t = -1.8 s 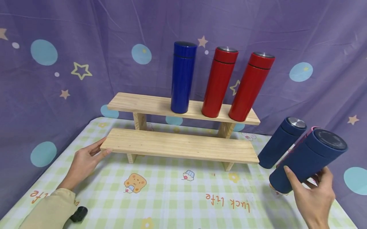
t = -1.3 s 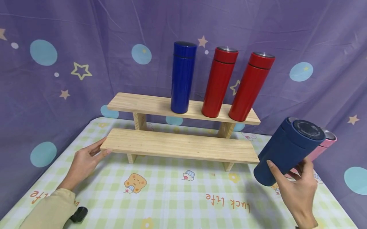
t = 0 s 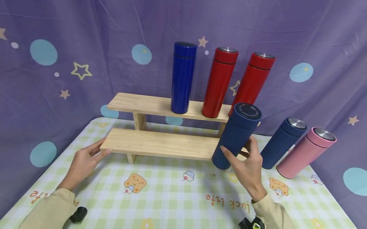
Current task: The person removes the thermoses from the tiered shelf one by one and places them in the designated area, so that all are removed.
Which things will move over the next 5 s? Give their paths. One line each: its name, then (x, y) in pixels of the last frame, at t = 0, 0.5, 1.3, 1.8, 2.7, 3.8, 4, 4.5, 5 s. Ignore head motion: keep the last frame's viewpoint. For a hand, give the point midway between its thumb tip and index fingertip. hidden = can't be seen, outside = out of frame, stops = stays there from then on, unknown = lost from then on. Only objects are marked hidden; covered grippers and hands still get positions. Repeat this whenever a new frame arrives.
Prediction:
navy thermos with black top: (236, 136) (219, 132) (199, 124) (189, 123) (181, 123) stops
right hand: (227, 141) (210, 136) (192, 126) (183, 124) (176, 124) (214, 141) (225, 144) (251, 149) (274, 150)

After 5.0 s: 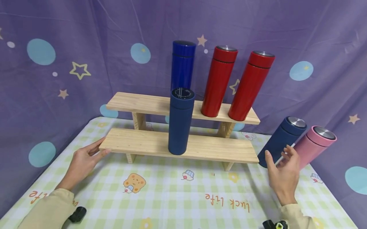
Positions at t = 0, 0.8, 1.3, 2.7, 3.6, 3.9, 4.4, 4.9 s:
navy thermos with silver top: (282, 141) (282, 141) (282, 141) (279, 143) (292, 137) (290, 136) (277, 134) (255, 131)
right hand: (274, 149) (278, 144) (279, 141) (276, 145) (285, 138) (283, 137) (271, 136) (250, 133)

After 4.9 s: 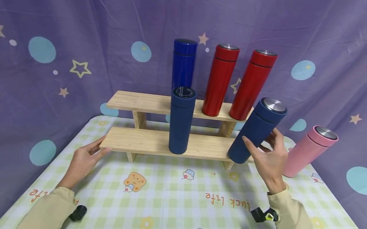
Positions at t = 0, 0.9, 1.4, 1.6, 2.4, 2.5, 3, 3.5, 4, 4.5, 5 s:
navy thermos with silver top: (256, 130) (230, 126) (221, 124) stops
right hand: (252, 132) (225, 127) (216, 124) (215, 123) (218, 130) (221, 132) (243, 142) (264, 150) (277, 157) (295, 161) (304, 157)

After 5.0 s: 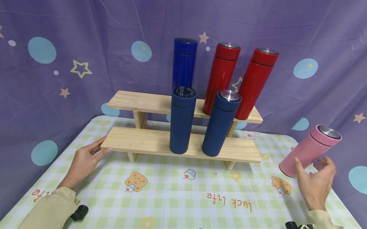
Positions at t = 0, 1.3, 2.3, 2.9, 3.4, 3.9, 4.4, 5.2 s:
pink thermos: (310, 151) (310, 150) (307, 149) (309, 145) (302, 140) (290, 136) (275, 132) (260, 129)
right hand: (306, 157) (302, 153) (299, 152) (298, 148) (290, 144) (277, 142) (264, 138) (250, 134)

